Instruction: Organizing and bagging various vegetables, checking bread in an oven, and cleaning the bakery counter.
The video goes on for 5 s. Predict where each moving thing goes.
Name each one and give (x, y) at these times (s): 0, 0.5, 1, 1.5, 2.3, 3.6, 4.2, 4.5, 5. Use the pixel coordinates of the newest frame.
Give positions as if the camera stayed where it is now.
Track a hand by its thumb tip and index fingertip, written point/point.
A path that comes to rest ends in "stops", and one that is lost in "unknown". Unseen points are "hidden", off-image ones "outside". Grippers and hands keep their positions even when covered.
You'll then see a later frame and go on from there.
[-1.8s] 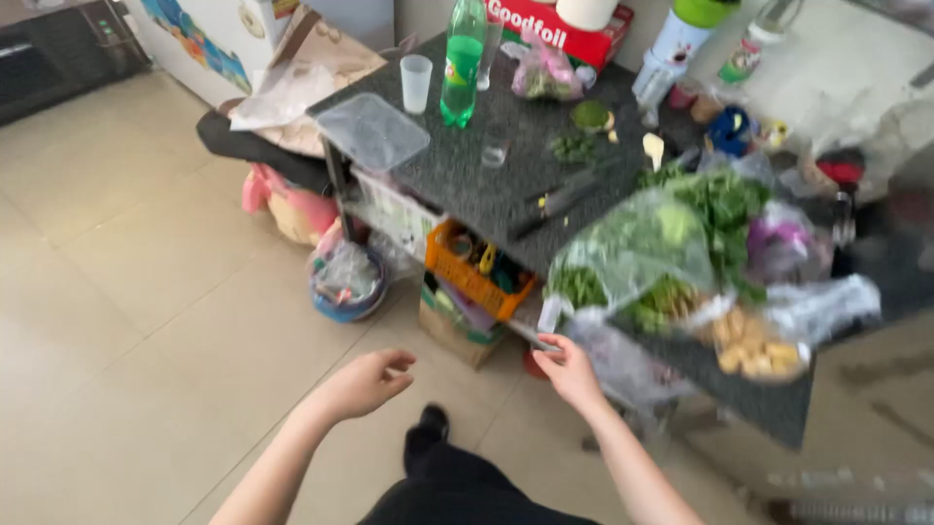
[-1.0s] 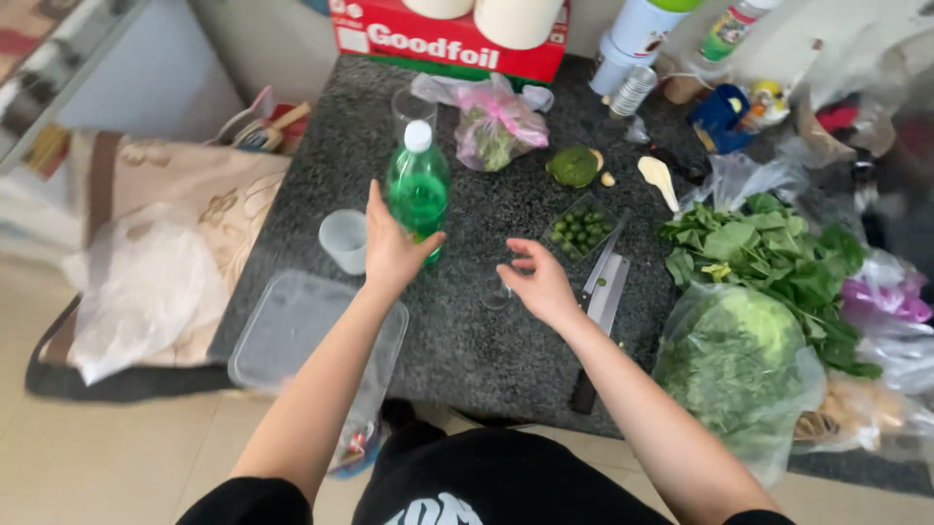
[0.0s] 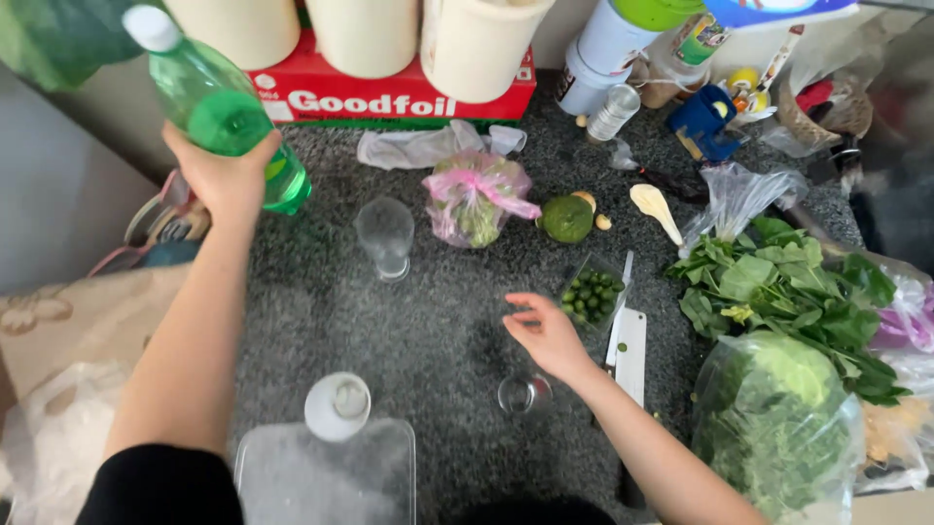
green 7up bottle: (226, 117) (237, 80) (234, 103) stops
tall clear glass: (387, 238) (387, 238) (387, 238) (329, 188) (315, 128) (327, 126) stops
small clear glass: (522, 394) (522, 394) (522, 394) (522, 394) (522, 394) (474, 350) (385, 146) (375, 161) (375, 161)
frosted plastic cup: (339, 405) (339, 405) (339, 405) (339, 405) (339, 405) (337, 392) (335, 278) (342, 256) (342, 190)
pink tied bag of vegetables: (474, 198) (474, 198) (477, 190) (554, 171) stops
grey cloth rag: (423, 146) (423, 146) (423, 146) (423, 146) (463, 156) (469, 171) stops
left hand: (277, 135)/(178, 106) (274, 109)/(192, 72) (382, 286)/(358, 210) (369, 206)/(323, 169) (348, 138)/(290, 115) (343, 431)/(315, 360) (348, 298)/(300, 257) (351, 274)/(309, 238) (363, 210)/(311, 182)
right hand: (507, 323)/(510, 299) (498, 309)/(496, 287) (459, 235)/(438, 222) (461, 226)/(446, 204) (454, 208)/(463, 185) (471, 373)/(488, 325) (369, 161)/(392, 122) (368, 172)/(403, 133) (477, 389)/(484, 360)

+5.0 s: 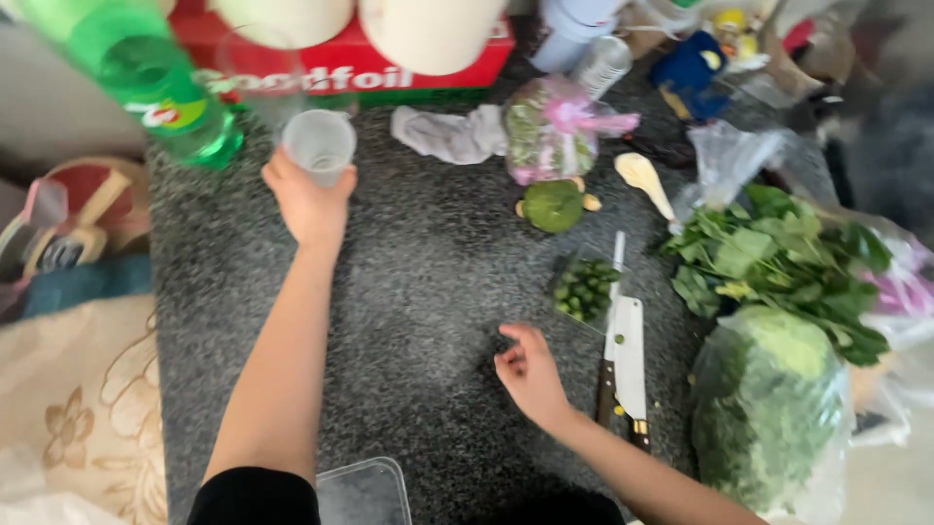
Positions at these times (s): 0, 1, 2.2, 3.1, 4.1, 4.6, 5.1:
frosted plastic cup: (318, 147) (355, 127) stops
pink tied bag of vegetables: (553, 131) (553, 131) (553, 131) (496, 177) (492, 199) stops
clear box of small limes: (587, 289) (588, 274) (527, 272) stops
piping bag of white cream: (642, 179) (642, 179) (642, 179) (642, 179) (628, 137) (660, 145) (843, 218)
piping bag of dark chocolate: (664, 131) (664, 131) (664, 131) (664, 131) (638, 117) (693, 152) (777, 241)
left hand: (351, 173)/(284, 143) (486, 366)/(442, 284) (484, 364)/(443, 276) (491, 360)/(448, 275) (483, 356)/(442, 267) (484, 349)/(441, 263) (623, 352)/(594, 321)
right hand: (498, 361)/(503, 331) (600, 299)/(598, 290) (602, 200)/(609, 181) (534, 150)/(534, 137) (649, 138)/(654, 116) (677, 166)/(680, 157) (844, 225)/(825, 211)

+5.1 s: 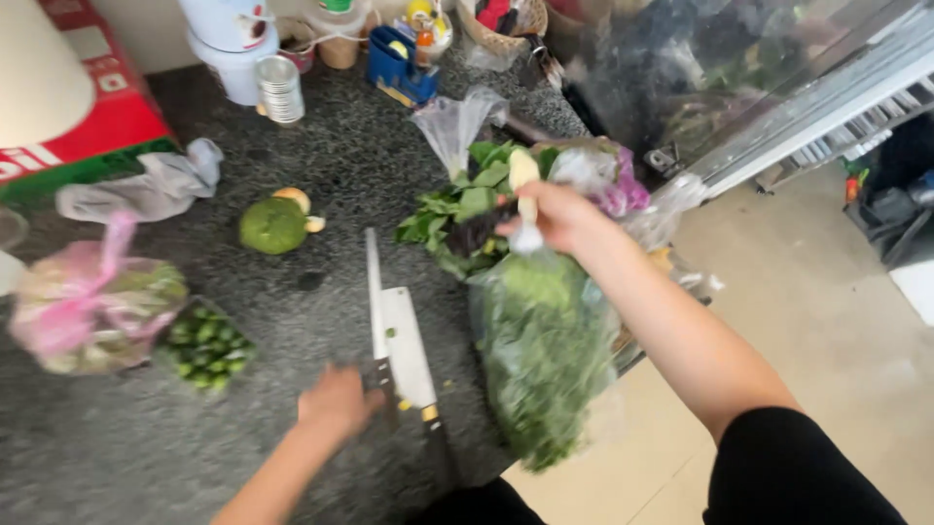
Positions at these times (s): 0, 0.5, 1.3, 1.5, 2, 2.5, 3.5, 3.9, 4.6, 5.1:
piping bag of white cream: (524, 187) outside hidden hidden hidden hidden hidden hidden hidden hidden
piping bag of dark chocolate: (479, 230) (513, 11) hidden hidden hidden hidden hidden hidden hidden hidden
piping bag of yellow filling: (455, 131) (455, 131) (462, 104) (468, 91) (353, 156) (279, 330) (311, 304) (341, 282) (527, 109) outside
left hand: (377, 398)/(348, 375) (356, 319)/(289, 295) (367, 322)/(313, 304) (369, 321)/(309, 304) (406, 211)/(328, 196) (292, 288)/(318, 271) (362, 270)/(391, 267) (387, 252)/(413, 251) (425, 290)/(353, 273) (344, 338)/(265, 336)
right hand: (516, 196)/(505, 186) outside (478, 75)/(470, 88) (493, 58)/(478, 74) (381, 117)/(374, 126) (432, 230)/(425, 218) (443, 277)/(424, 275) (443, 274)/(426, 279) (531, 90)/(523, 95) (452, 111)/(469, 119)

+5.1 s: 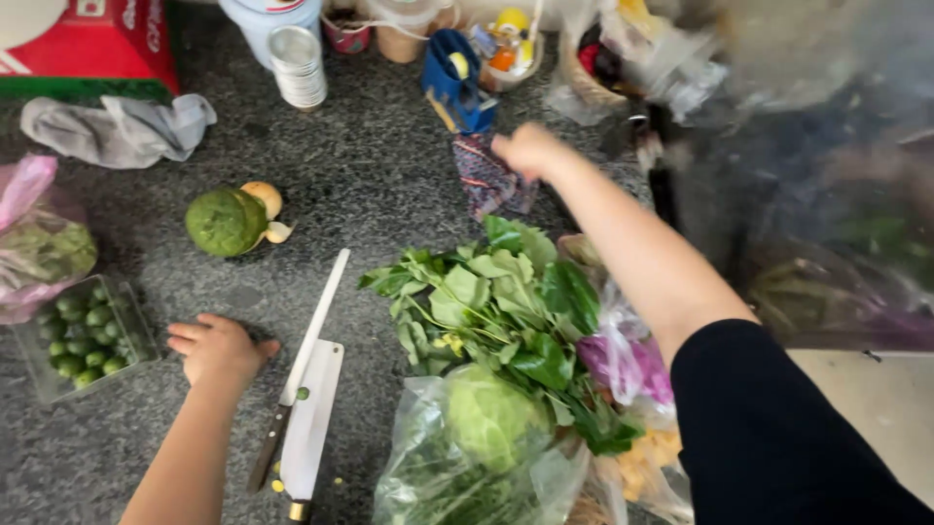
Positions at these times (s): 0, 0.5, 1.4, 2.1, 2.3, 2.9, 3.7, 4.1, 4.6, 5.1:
blue tape dispenser: (457, 82) (457, 82) (226, 112) (145, 53) (145, 53) (145, 53) (145, 53) (145, 53) (145, 53) hidden
stack of small foil cups: (298, 67) (298, 67) (298, 67) (298, 67) (296, 71) (232, 56) (232, 90) stops
green turtle-shaped bread: (228, 222) (228, 222) (228, 222) (228, 222) (228, 222) (228, 222) (228, 222) (228, 222) (209, 280) (292, 348)
small pale bread piece: (277, 232) (277, 232) (277, 232) (277, 232) (277, 232) (277, 232) (277, 232) (289, 247) (566, 469) (755, 419)
small pale bread piece: hidden hidden hidden (277, 84) (277, 84) hidden hidden hidden (543, 435) hidden
left hand: (276, 345)/(192, 312) (284, 349)/(218, 323) (243, 330)/(210, 324) (237, 336)/(194, 327) (241, 341)/(197, 330) (244, 342)/(199, 332) (237, 339)/(201, 336) (249, 344)/(201, 335) (239, 313)/(136, 233) (306, 369)/(260, 328)
right hand: (493, 143)/(510, 157) (459, 151)/(490, 140) (246, 126)/(271, 126) (271, 115)/(304, 96) (300, 101)/(346, 80) (226, 93)/(280, 68) (303, 192)/(301, 177) (295, 254)/(304, 236) (584, 413)/(569, 412) (748, 370)/(737, 374)

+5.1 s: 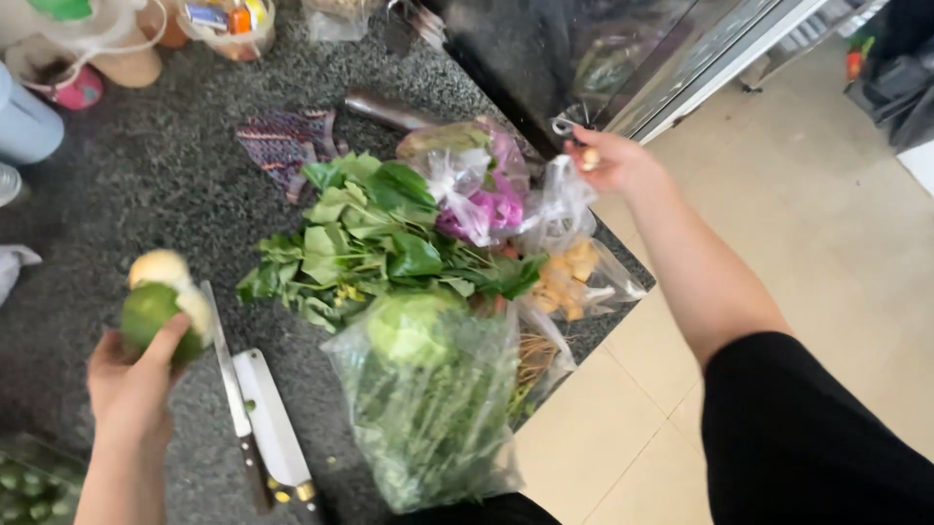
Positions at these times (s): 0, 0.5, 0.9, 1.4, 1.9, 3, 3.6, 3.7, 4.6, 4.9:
green turtle-shaped bread: (162, 316) (290, 304) (401, 324) (566, 415) (745, 372) outside outside outside outside outside
small pale bread piece: (590, 157) (620, 184) (645, 207) hidden hidden (865, 159) outside outside outside outside
small pale bread piece: hidden hidden hidden hidden hidden (858, 164) hidden hidden outside outside
metal bread oven door: (693, 73) (665, 68) (696, 78) (749, 89) (829, 85) outside stops
left hand: (177, 323)/(130, 320) (305, 322)/(255, 303) (417, 351)/(341, 320) (588, 449)/(485, 407) (766, 391)/(646, 347) (916, 65)/(850, 2) outside outside outside outside
right hand: (575, 126)/(573, 136) (555, 120)/(552, 137) (597, 176)/(600, 200) (634, 171)/(639, 169) (755, 219)/(762, 223) (811, 160)/(789, 152) outside outside outside outside

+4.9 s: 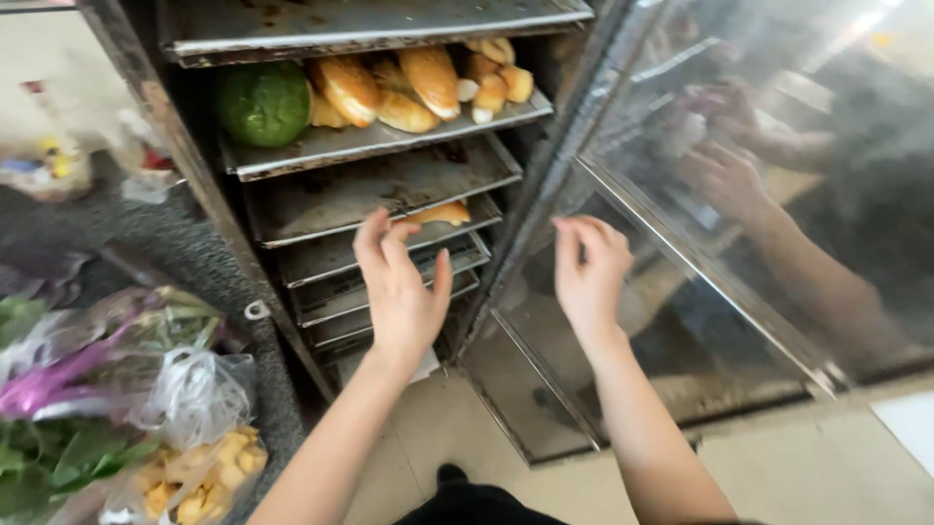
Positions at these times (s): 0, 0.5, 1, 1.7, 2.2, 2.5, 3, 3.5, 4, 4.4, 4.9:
metal bread oven door: (715, 270) (696, 237) (625, 249) (438, 265) (461, 222) (454, 200) (435, 215) (404, 288) stops
left hand: (441, 254)/(408, 228) (561, 351)/(554, 322) (492, 441)/(484, 398) (349, 431)/(342, 391) (357, 321)/(297, 316) (352, 314)/(288, 295) (350, 308)/(274, 301) outside outside outside outside
right hand: (564, 229)/(560, 226) (821, 320)/(840, 316) (661, 371)/(689, 375) (282, 271)/(305, 246) (268, 240)/(285, 203) (264, 247)/(274, 204) (249, 238)/(252, 189) outside outside outside outside

